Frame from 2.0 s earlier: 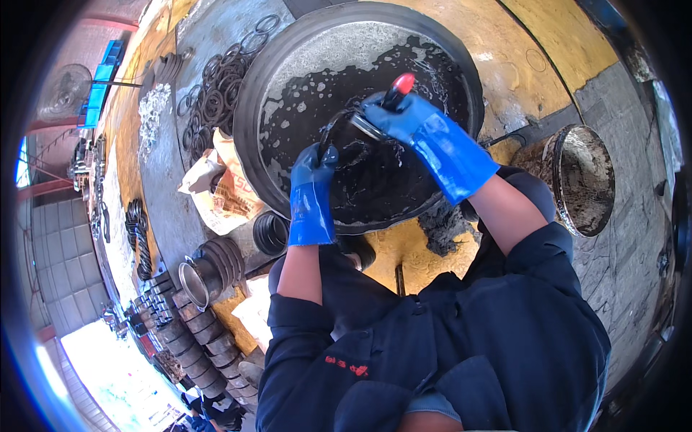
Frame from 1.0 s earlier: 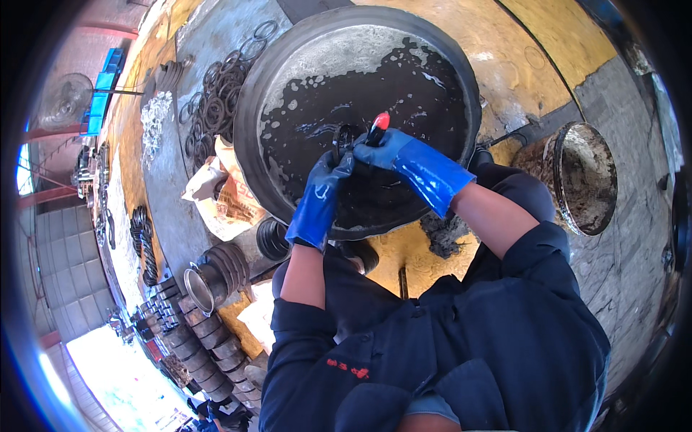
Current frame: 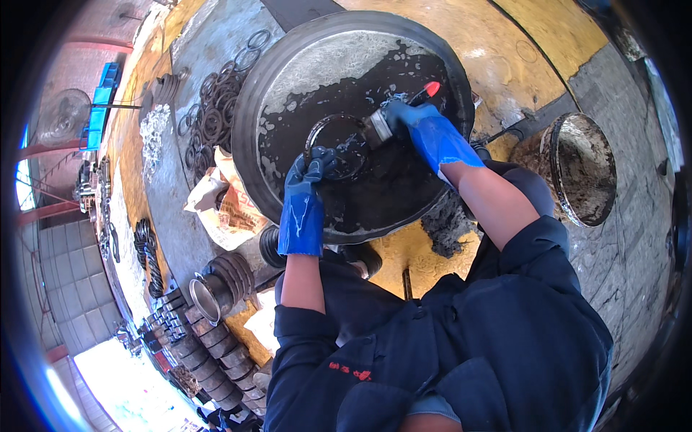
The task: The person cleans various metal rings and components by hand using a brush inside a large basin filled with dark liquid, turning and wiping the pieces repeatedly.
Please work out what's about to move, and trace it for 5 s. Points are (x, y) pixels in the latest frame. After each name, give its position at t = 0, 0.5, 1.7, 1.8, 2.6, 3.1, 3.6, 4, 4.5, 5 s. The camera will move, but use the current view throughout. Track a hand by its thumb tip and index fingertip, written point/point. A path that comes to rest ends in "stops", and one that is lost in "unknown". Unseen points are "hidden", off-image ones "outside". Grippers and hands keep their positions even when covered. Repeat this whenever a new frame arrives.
paintbrush with red-tipped black handle: (396, 114) (351, 153) (373, 146) (379, 140) (374, 147) (376, 143) (374, 152) (358, 131) (377, 134) (365, 140)
large dark metal ring: (337, 148) (340, 162) (320, 156) (324, 155) (325, 152) (327, 141) (348, 177) (339, 167) (330, 156) (335, 155)
left hand: (318, 160)/(321, 150) (321, 152)/(324, 145) (298, 151)/(300, 146) (303, 152)/(306, 146) (304, 151)/(307, 142) (288, 154)/(298, 138) (362, 171)/(358, 149) (326, 157)/(331, 149) (315, 151)/(314, 143) (326, 151)/(326, 140)
right hand: (392, 109)/(395, 116) (340, 157)/(331, 143) (360, 151)/(363, 150) (370, 139)/(375, 132) (362, 153)/(364, 150) (359, 147)/(366, 150) (372, 151)/(372, 149) (349, 141)/(340, 131) (365, 138)/(369, 138) (360, 149)/(351, 133)

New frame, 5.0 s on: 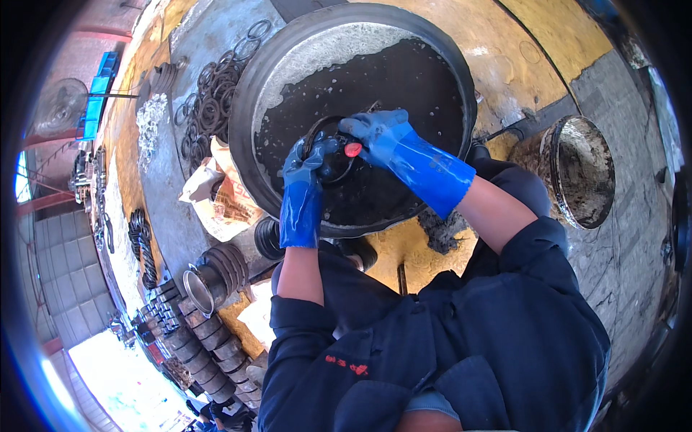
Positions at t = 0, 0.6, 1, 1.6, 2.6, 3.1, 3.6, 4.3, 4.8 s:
paintbrush with red-tipped black handle: (360, 134) (372, 132) (349, 120) (367, 138) (392, 127) (360, 118) (366, 144) stops
large dark metal ring: (330, 149) (324, 149) (332, 155) (316, 138) (338, 161) (332, 155) (317, 147) (335, 145) (333, 150)
left hand: (321, 145)/(320, 134) (310, 144)/(309, 135) (314, 144)/(314, 137) (297, 142)/(295, 131) (331, 151)/(333, 145) (314, 143)/(317, 136) (300, 143)/(300, 136) (323, 145)/(325, 136) (323, 145)/(323, 135)
right hand: (356, 143)/(346, 127) (362, 137)/(368, 134) (341, 126)/(335, 117) (358, 142)/(362, 143) (381, 129)/(385, 115) (359, 125)/(354, 115) (354, 149)/(355, 148) (352, 151)/(353, 148) (357, 155)/(348, 138)

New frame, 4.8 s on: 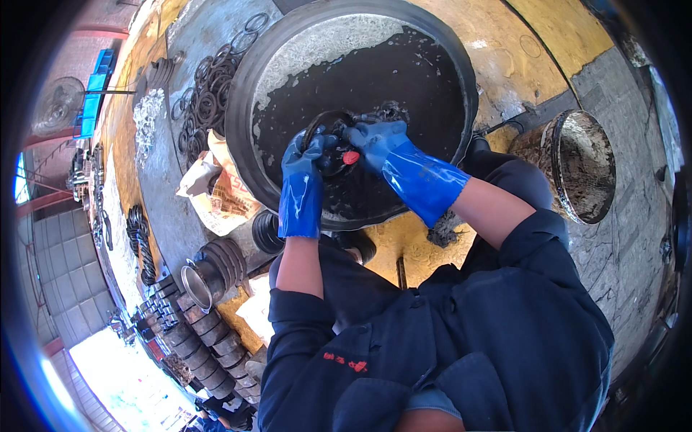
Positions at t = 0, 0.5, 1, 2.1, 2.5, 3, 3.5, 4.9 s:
paintbrush with red-tipped black handle: (361, 140) (348, 140) (356, 126) (371, 129) (364, 138) (369, 103) (382, 92) (429, 144)
large dark metal ring: (330, 143) (316, 136) (324, 145) (307, 140) (321, 139) (324, 151) (337, 153) (324, 114)
left hand: (319, 138)/(320, 128) (296, 134)/(299, 127) (301, 136)/(306, 129) (285, 136)/(290, 129) (303, 133)/(311, 127) (283, 133)/(325, 131) (305, 131)/(338, 134) (360, 139)/(353, 129)
right hand: (354, 147)/(346, 130) (338, 143)/(335, 140) (356, 125)/(348, 106) (364, 131)/(371, 131) (359, 148)/(355, 135) (358, 101)/(359, 100) (372, 84)/(372, 82) (413, 143)/(413, 131)

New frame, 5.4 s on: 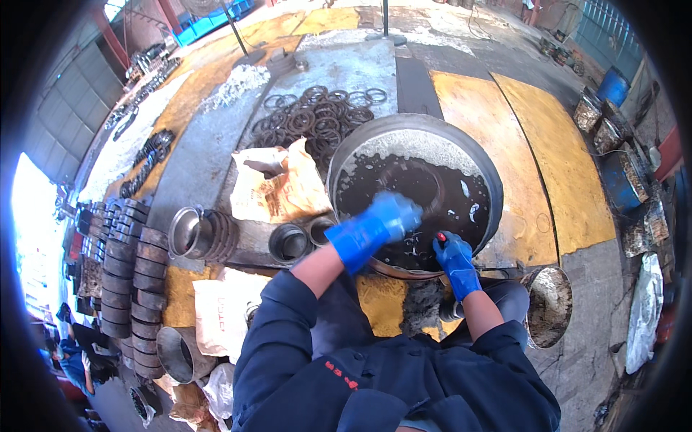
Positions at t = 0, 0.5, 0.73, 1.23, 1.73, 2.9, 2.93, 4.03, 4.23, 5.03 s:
paintbrush with red-tipped black handle: (443, 244) (435, 242) (449, 234) (473, 196) (493, 195) (491, 191) (490, 191) (408, 199) (427, 202) (430, 211)
thin rusty metal ring: hidden hidden hidden hidden hidden hidden hidden (391, 210) (394, 212) (404, 217)
left hand: (409, 219)/(407, 218) (403, 198)/(397, 183) (398, 211)/(387, 198) (378, 178)/(376, 177) (420, 181)/(419, 183) (439, 219)/(433, 217) (441, 221)/(434, 219) (388, 212)/(391, 210) (386, 212)/(387, 211) (394, 216)/(396, 216)
right hand: (436, 240)/(440, 233) (428, 240)/(432, 232) (438, 227)/(441, 222) (471, 190)/(468, 189) (493, 189)/(490, 186) (492, 184)/(484, 185) (492, 185)/(484, 185) (401, 197)/(397, 191) (418, 196)/(415, 200) (426, 204)/(424, 206)

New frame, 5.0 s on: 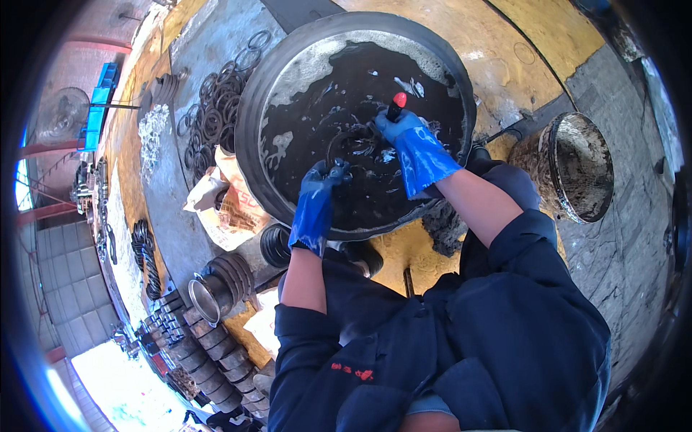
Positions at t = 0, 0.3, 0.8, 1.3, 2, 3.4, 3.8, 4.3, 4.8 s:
paintbrush with red-tipped black handle: (387, 121) (361, 136) (369, 179) (365, 146) (383, 111) (376, 131) (386, 130) (386, 144) (364, 126)
thin rusty metal ring: (356, 157) (351, 167) (339, 156) (323, 144) (349, 150) (347, 138) (319, 130) (345, 155) (334, 143)
left hand: (343, 166)/(348, 161) (330, 161)/(344, 162) (327, 160)/(336, 163) (310, 157)/(320, 156) (334, 159)/(340, 162) (334, 151)/(330, 151) (303, 150)/(308, 145) (335, 150)/(317, 131) (320, 155)/(317, 157)
right hand: (376, 117)/(376, 119) (347, 139)/(343, 140) (372, 189)/(360, 179) (362, 154)/(359, 149) (370, 112)/(368, 111) (370, 138)/(367, 136) (362, 130)/(369, 136) (381, 153)/(378, 139) (362, 131)/(358, 124)

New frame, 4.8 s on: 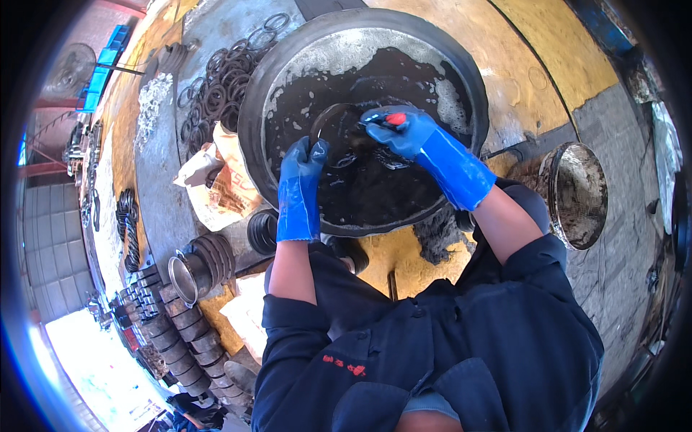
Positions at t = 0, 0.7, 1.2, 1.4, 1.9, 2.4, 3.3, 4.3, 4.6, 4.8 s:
paintbrush with red-tipped black handle: (375, 123) (379, 138) (423, 103) (425, 111) (425, 103) (421, 116) (396, 117) (384, 121) (373, 128) (374, 129)
thin rusty metal ring: (341, 135) (356, 128) (302, 175) hidden hidden hidden hidden hidden hidden hidden
small dark metal ring: hidden hidden hidden hidden hidden hidden (349, 141) (329, 144) (346, 151) (346, 149)
left hand: (325, 145)/(321, 147) (337, 142)/(338, 143) (353, 154)/(355, 152) (371, 143)/(373, 139) (372, 139)/(369, 136) (355, 164)/(347, 152) (340, 154)/(338, 142) (336, 150)/(333, 138) (345, 156)/(343, 143) (337, 148)/(351, 146)
right hand: (373, 128)/(370, 120) (366, 139)/(365, 139) (401, 114)/(398, 108) (406, 127)/(400, 121) (414, 116)/(406, 112) (396, 135)/(392, 132) (382, 118)/(382, 116) (383, 118)/(383, 121) (371, 120)/(364, 124) (369, 124)/(362, 128)

